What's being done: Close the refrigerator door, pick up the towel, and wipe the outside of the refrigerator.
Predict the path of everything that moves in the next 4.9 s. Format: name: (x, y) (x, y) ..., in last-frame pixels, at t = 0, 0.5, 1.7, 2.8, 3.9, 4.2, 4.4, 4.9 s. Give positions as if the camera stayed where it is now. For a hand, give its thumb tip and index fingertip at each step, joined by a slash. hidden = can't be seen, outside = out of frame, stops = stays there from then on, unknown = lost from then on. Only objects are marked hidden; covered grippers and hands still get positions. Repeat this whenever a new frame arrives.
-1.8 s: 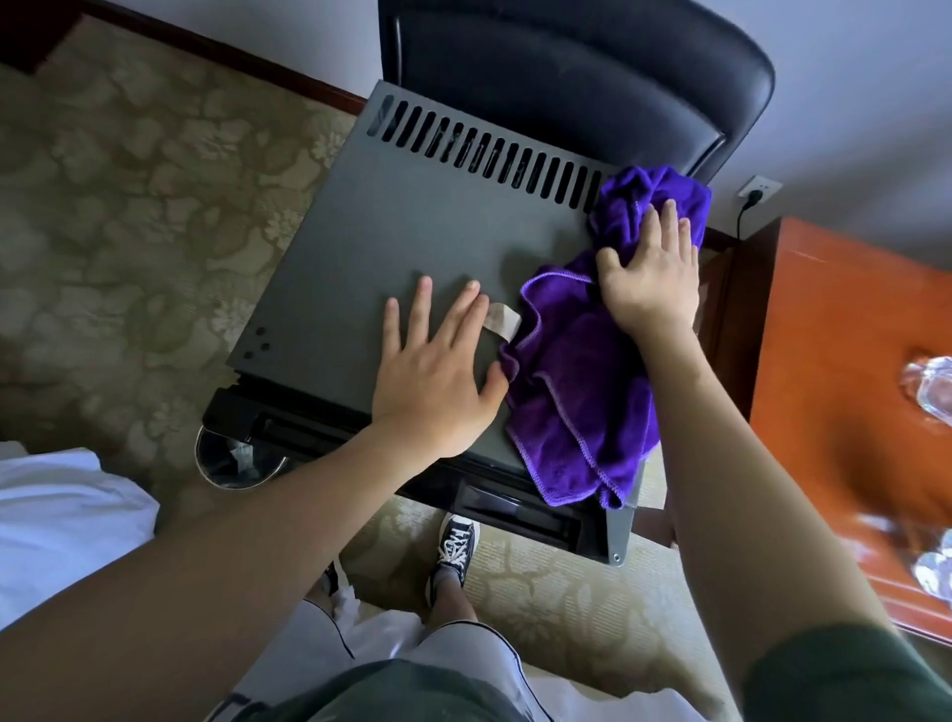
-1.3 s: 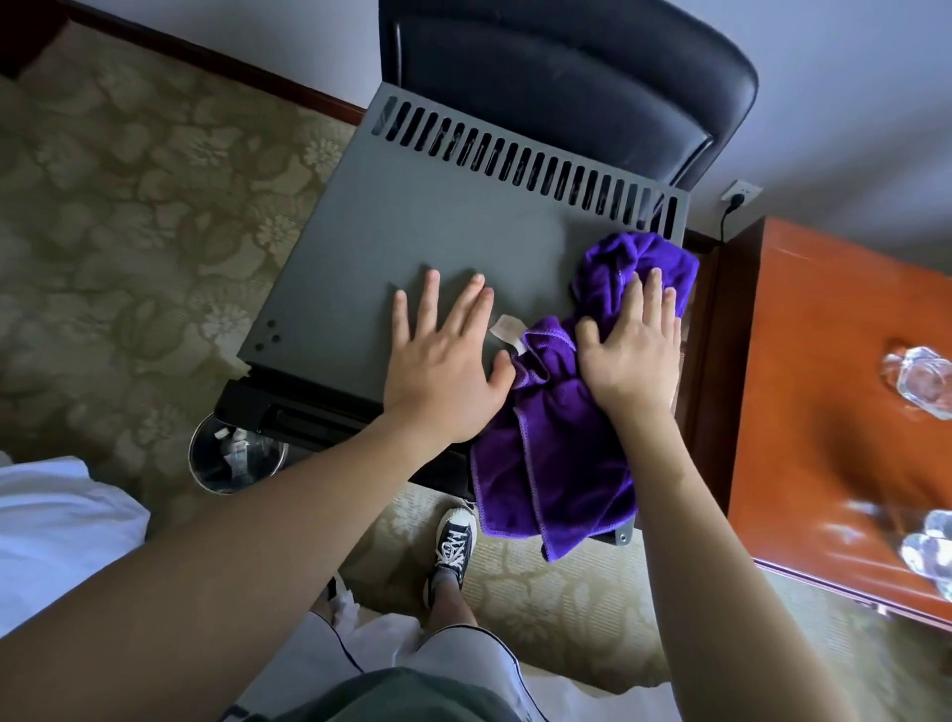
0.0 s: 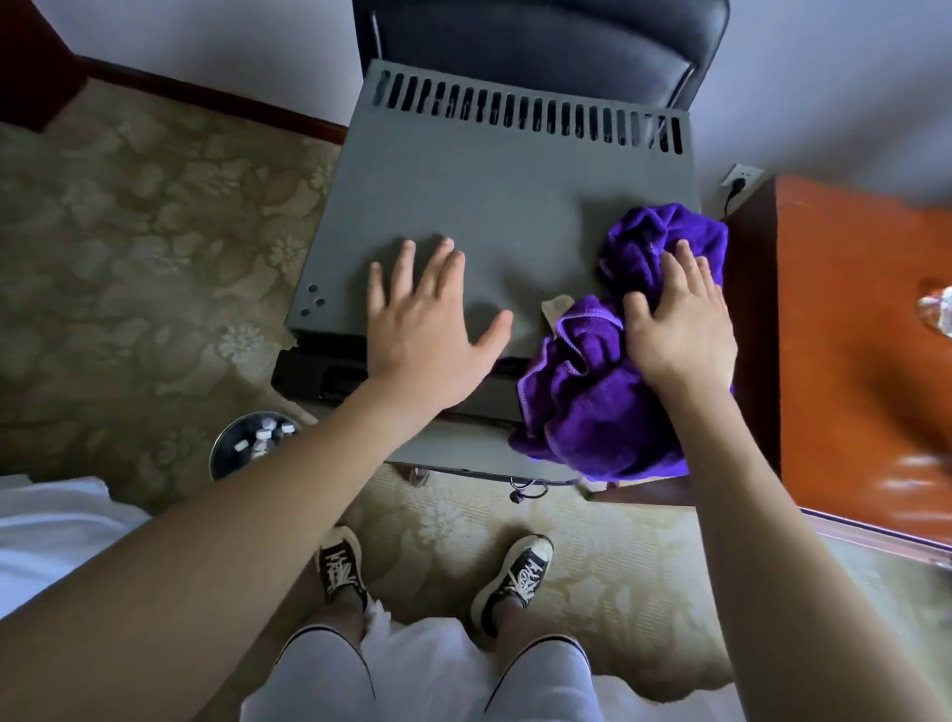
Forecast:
purple towel: (610, 357) (505, 363) (494, 583) (396, 491) (615, 493) (666, 481) (648, 471) (517, 510)
mini refrigerator door: (483, 417) (483, 417) (483, 417) (483, 417) (483, 417) (483, 417) (483, 417) (507, 430)
gray mini refrigerator: (498, 231) (514, 253) stops
black swivel chair: (538, 45) (495, 57) stops
left hand: (507, 312)/(451, 252) (448, 321)/(411, 248) (409, 505)/(393, 449) (312, 410)/(299, 355) (363, 418)/(324, 380) (364, 419)/(325, 379) (372, 422)/(333, 380) (398, 435)/(337, 386)
right hand: (634, 293)/(669, 251) (481, 286)/(490, 234) (513, 529)/(510, 503) (341, 407)/(360, 411) (650, 431)/(657, 432) (713, 409)/(718, 397) (709, 408)/(716, 398) (529, 443)/(538, 431)

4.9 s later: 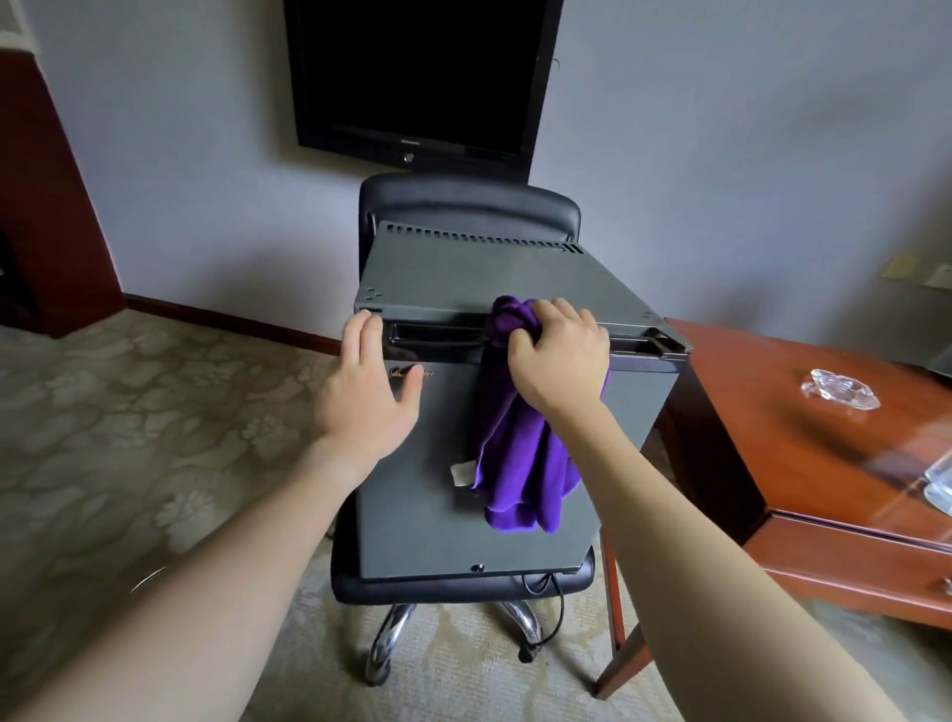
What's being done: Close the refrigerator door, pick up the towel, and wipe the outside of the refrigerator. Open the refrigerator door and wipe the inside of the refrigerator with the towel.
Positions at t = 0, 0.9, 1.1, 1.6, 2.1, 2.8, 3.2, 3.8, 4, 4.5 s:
purple towel: (521, 429) (413, 459) (416, 495) (449, 677) outside outside outside outside outside (643, 649)
mini refrigerator door: (498, 444) (497, 459) (511, 485) (532, 577) (582, 691) outside (745, 684) (748, 567) (765, 545) (765, 545)
gray mini refrigerator: (491, 330) (491, 330) (491, 330) (491, 330) (491, 330) (491, 330) (491, 330) (491, 330) (491, 330) (495, 403)
black swivel chair: (469, 205) (469, 205) (469, 205) (469, 205) (469, 205) (469, 205) (469, 205) (469, 205) (469, 205) (436, 263)
left hand: (414, 368)/(371, 320) (395, 377)/(384, 364) (387, 404)/(380, 390) (436, 533)/(428, 519) (545, 645)/(541, 615) outside/(822, 710) outside (778, 701)/(783, 616) (639, 618)/(650, 591) (455, 538)/(458, 491)
right hand: (526, 334)/(531, 336) (402, 347)/(420, 355) (405, 390)/(412, 386) (472, 534)/(474, 495) (612, 707)/(616, 594) outside outside outside/(848, 681) (716, 672)/(727, 624) (658, 600)/(671, 567)

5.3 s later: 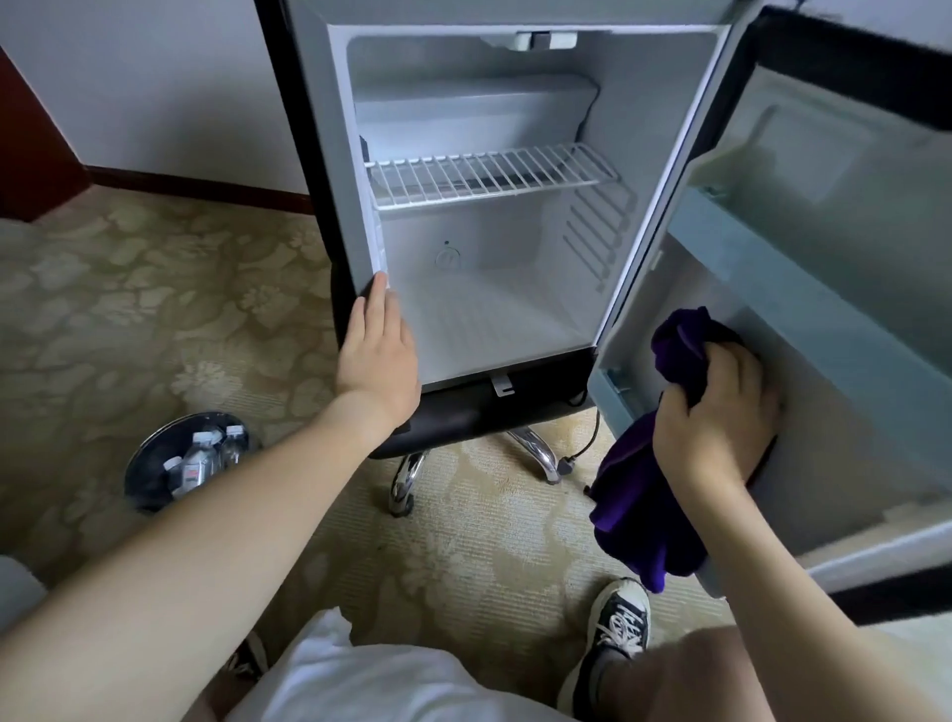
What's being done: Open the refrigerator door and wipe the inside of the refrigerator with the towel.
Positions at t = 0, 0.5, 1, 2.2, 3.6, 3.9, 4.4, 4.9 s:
purple towel: (654, 462) (680, 412) (785, 495) (701, 587) (694, 413) (615, 387) (553, 373) (518, 335)
mini refrigerator door: (796, 320) (899, 330) outside (824, 412) (605, 307) (603, 306) (577, 285) (550, 255)
gray mini refrigerator: (491, 201) (493, 186) (522, 164) (434, 154) (372, 77) (325, 16) stops
black swivel chair: (476, 409) (391, 381) outside outside outside outside stops
left hand: (415, 358)/(393, 303) (633, 303)/(641, 251) (846, 311)/(816, 279) (728, 389)/(679, 364) (588, 322)/(565, 296) (558, 330)/(572, 311) (491, 350)/(514, 272) (439, 314)/(457, 252)
right hand: (679, 389)/(701, 351) (724, 384)/(739, 337) (829, 437)/(832, 380) (752, 511)/(749, 453) (764, 251)/(775, 244) (623, 249)/(628, 233) (564, 239)/(552, 203) (518, 216)/(528, 155)

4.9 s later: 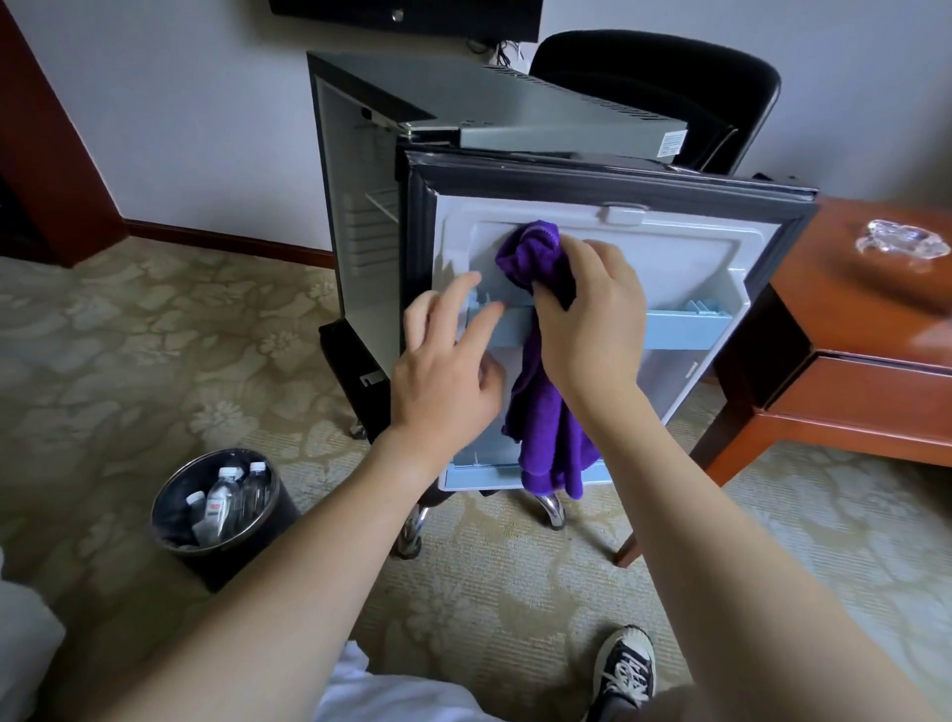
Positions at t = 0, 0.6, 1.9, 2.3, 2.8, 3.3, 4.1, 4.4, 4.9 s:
purple towel: (543, 380) (500, 375) (623, 393) (540, 399) (499, 392) (629, 362) (553, 350) (499, 346) (502, 332)
mini refrigerator door: (573, 320) (553, 315) (542, 325) (557, 325) (555, 325) (545, 329) (545, 321) (549, 322) (555, 322)
left hand: (480, 361)/(496, 314) (459, 347)/(466, 304) (453, 342)/(464, 308) (461, 346)/(468, 310) (456, 349)/(463, 310) (452, 342)/(455, 308) (458, 349)/(463, 306) (466, 358)/(463, 311) (462, 347)/(449, 314)
right hand: (545, 289)/(553, 246) (502, 277)/(499, 245) (631, 297)/(631, 287) (546, 293)/(559, 291) (507, 294)/(520, 279) (723, 278)/(760, 250) (584, 226)/(599, 189) (497, 234)/(493, 180) (432, 245)/(403, 207)

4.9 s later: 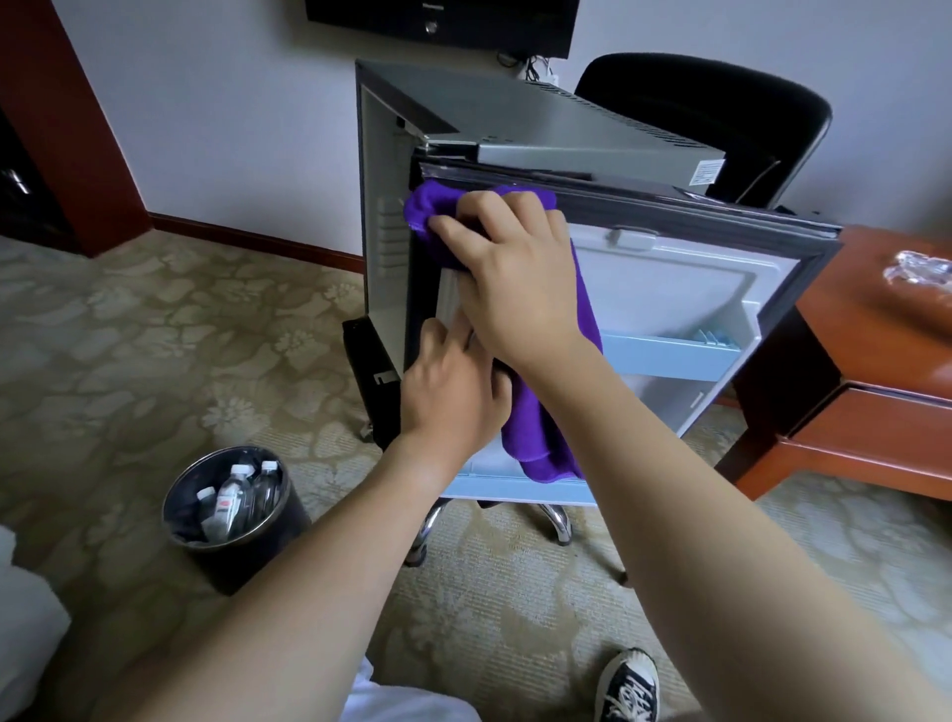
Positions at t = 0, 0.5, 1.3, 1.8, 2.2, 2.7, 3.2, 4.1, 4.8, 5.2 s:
purple towel: (535, 350) (577, 365) (651, 371) (734, 392) (739, 404) (719, 438) (698, 473) (730, 430) (687, 479) (620, 507)
mini refrigerator door: (588, 342) (579, 347) (584, 347) (583, 353) (581, 355) (585, 355) (583, 355) (585, 354) (546, 350) (525, 351)
left hand: (492, 363)/(481, 329) (485, 362)/(491, 322) (587, 369)/(554, 342) (581, 352)/(553, 341) (580, 352)/(553, 339) (579, 351)/(554, 340) (578, 350)/(555, 339) (577, 353)/(555, 340) (678, 389)/(661, 360) (641, 399)/(633, 353)
right hand: (471, 261)/(444, 222) (612, 272)/(581, 225) (704, 286)/(686, 232) (806, 316)/(804, 260) (829, 330)/(839, 276) (773, 372)/(785, 323) (741, 415)/(729, 396) (794, 348)/(790, 310) (715, 413)/(714, 382) (653, 463)/(644, 437)

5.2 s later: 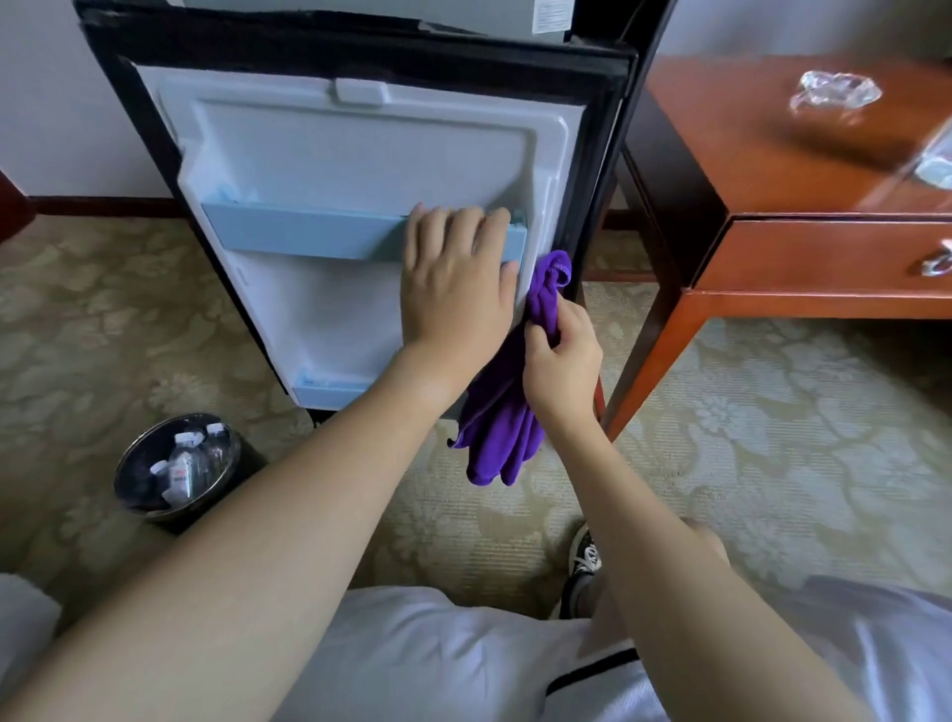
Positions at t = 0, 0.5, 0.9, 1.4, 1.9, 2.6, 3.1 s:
purple towel: (513, 380) (506, 395) (492, 421) (485, 442) (512, 388) (511, 254) (418, 285)
gray mini refrigerator: (387, 15) hidden hidden hidden hidden outside outside
black swivel chair: (617, 18) hidden hidden hidden hidden outside outside
left hand: (505, 263)/(490, 216) (461, 269)/(484, 209) (460, 284)/(482, 211) (462, 293)/(483, 211) (463, 292)/(483, 211) (410, 271)/(447, 212) (316, 214)/(298, 205)
right hand: (539, 330)/(527, 306) (523, 352)/(523, 326) (507, 389)/(509, 369) (498, 414)/(500, 403) (523, 346)/(516, 344) (532, 182)/(535, 130) (411, 174)/(387, 102)

